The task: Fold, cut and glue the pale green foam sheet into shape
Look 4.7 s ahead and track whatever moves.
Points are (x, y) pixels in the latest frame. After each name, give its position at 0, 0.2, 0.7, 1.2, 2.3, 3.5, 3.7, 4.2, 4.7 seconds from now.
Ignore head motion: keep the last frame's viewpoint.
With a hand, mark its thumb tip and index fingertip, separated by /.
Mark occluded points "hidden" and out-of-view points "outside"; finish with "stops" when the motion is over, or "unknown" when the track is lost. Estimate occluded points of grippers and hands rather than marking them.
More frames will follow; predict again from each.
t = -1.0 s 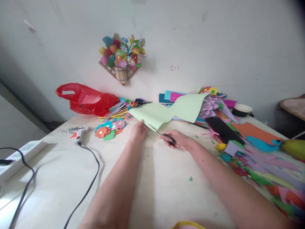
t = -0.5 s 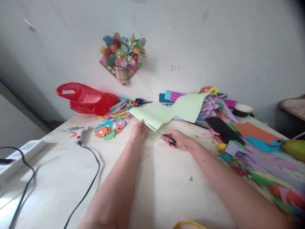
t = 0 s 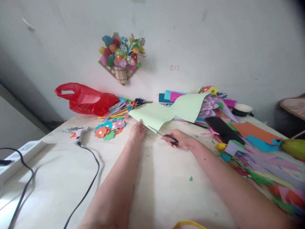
right hand: (163, 139)/(167, 142) (163, 138)/(166, 142) (162, 137)/(166, 141) (162, 137)/(166, 141) (158, 135)/(163, 138) stops

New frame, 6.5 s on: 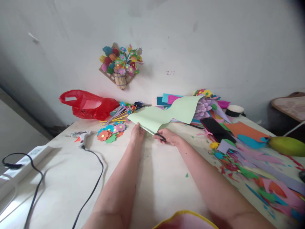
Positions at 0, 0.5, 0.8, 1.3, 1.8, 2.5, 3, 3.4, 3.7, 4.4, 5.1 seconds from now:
right hand: (153, 138)/(157, 139) (153, 138)/(158, 139) (153, 137)/(158, 139) (153, 138)/(158, 140) (153, 140)/(158, 136) (155, 140)/(153, 130) (152, 136)/(155, 140) (153, 134)/(153, 138) stops

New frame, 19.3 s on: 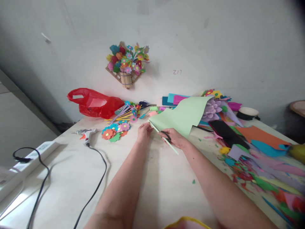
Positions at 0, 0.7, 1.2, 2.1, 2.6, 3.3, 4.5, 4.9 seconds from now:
narrow pale green foam strip: hidden hidden hidden hidden hidden (161, 141) (153, 141) (152, 142)

